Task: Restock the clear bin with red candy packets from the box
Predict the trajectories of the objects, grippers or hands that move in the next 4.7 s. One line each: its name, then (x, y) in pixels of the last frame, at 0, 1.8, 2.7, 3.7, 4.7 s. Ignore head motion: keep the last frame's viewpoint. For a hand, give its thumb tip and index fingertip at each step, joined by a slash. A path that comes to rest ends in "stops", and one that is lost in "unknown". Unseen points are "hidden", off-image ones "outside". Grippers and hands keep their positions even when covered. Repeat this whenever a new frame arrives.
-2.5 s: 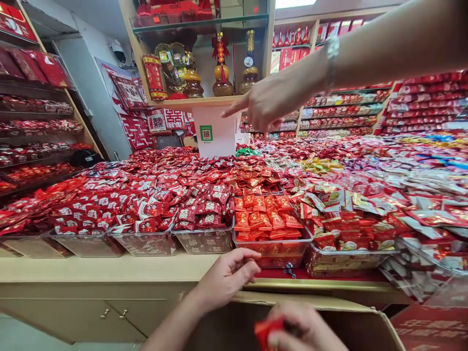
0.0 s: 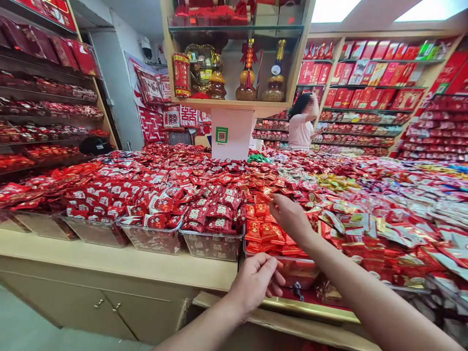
red candy packet with gold lettering: hidden outside (300, 286) (288, 276) (280, 211)
left hand: (279, 258)/(282, 270) (291, 275)/(295, 288) (300, 280)/(293, 270) (296, 281)/(282, 264) (269, 220)/(264, 214)
right hand: (273, 204)/(270, 204) outside (311, 279)/(307, 273) (298, 281)/(299, 280) (286, 213)/(285, 217)

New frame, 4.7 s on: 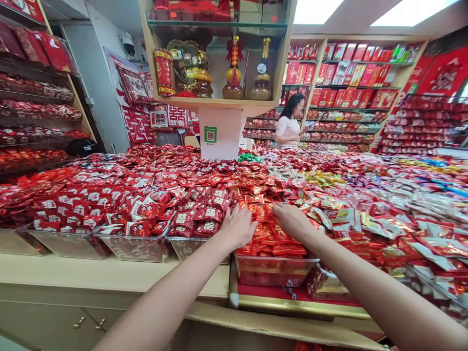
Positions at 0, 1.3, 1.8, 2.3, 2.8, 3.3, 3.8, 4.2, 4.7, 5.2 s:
red candy packet with gold lettering: hidden hidden hidden hidden (298, 326) (299, 311) (315, 300) (285, 291) (278, 284) (282, 214)
left hand: (258, 222)/(253, 215) (268, 215)/(265, 212) (273, 220)/(270, 210) (283, 287)/(288, 281) (310, 334)/(295, 278) (311, 325)/(310, 308) (293, 289)/(290, 282) (293, 293)/(275, 256) (279, 279)/(265, 252) (266, 267)/(272, 257)
right hand: (275, 213)/(274, 217) (287, 270)/(283, 271) unknown

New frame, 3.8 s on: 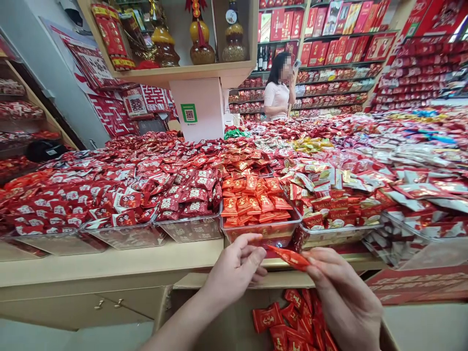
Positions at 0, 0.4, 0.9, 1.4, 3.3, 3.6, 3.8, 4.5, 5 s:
red candy packet with gold lettering: (288, 256) (263, 254) (255, 249) (263, 186) hidden hidden hidden hidden hidden
red candy packet with gold lettering: hidden hidden hidden hidden hidden hidden (265, 342) (264, 262) (267, 259)
left hand: (267, 251)/(268, 245) (267, 254)/(254, 225) (253, 245)/(245, 223) (244, 236)/(250, 227) (295, 341)/(313, 326) (280, 292)/(291, 289) (260, 255)/(266, 250) (271, 259)/(278, 253) (271, 258)/(264, 240)
right hand: (304, 274)/(303, 271) (287, 277)/(285, 263) (279, 270)/(270, 267) (267, 184)/(264, 190) unknown

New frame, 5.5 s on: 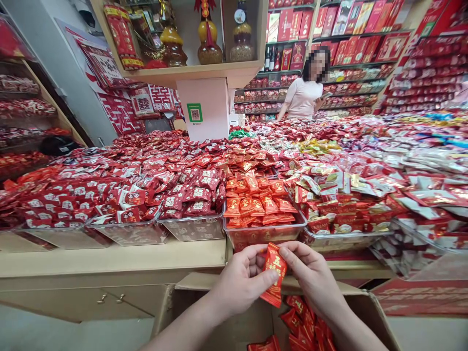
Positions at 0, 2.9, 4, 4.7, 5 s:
red candy packet with gold lettering: hidden hidden (245, 249) (238, 239) (235, 248)
red candy packet with gold lettering: hidden hidden (270, 268) (259, 260) (263, 234)
left hand: (281, 272)/(277, 250) (261, 255)/(269, 256) (270, 264)/(258, 235) (258, 253)/(251, 232) (242, 238)/(245, 235)

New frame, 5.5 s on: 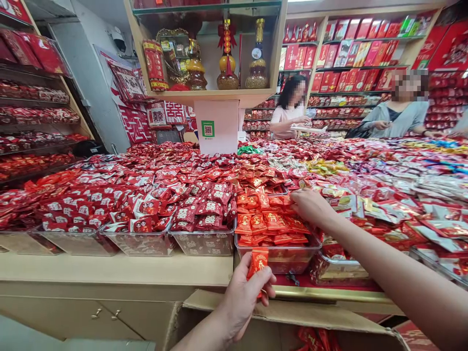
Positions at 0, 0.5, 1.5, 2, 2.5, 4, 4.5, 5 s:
red candy packet with gold lettering: (258, 270) (258, 270) (266, 277) (268, 264) (253, 214) hidden hidden hidden
left hand: (271, 266)/(268, 265) (264, 259)/(267, 264) (263, 256)/(276, 258) (246, 250)/(271, 253) (246, 250)/(260, 254) (263, 259)/(272, 272) (268, 260)/(276, 278) (277, 265)/(283, 265)
right hand: (293, 203)/(293, 206) (289, 213)/(291, 206) (277, 265)/(276, 255) (282, 270)/(273, 265) (251, 223)/(250, 224) unknown

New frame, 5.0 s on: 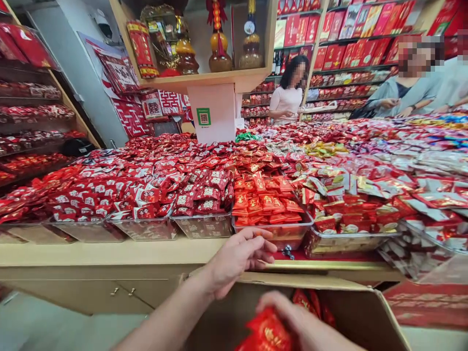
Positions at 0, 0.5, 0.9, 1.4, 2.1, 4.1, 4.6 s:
red candy packet with gold lettering: (272, 331) (296, 233) (277, 236) (278, 242) (281, 218) hidden hidden
red candy packet with gold lettering: (250, 342) (270, 237) (260, 238) (251, 236) (243, 235) (255, 243) (254, 244)
left hand: (266, 237)/(272, 238) (281, 223)/(292, 223) (290, 242)/(290, 230) (267, 229)/(271, 235) (250, 219)/(256, 223) (264, 230)/(268, 236) (265, 233)/(270, 240)
right hand: outside/(255, 309) (298, 232)/(293, 218) (289, 255)/(279, 233) (291, 255)/(289, 240) (290, 231)/(285, 228) unknown

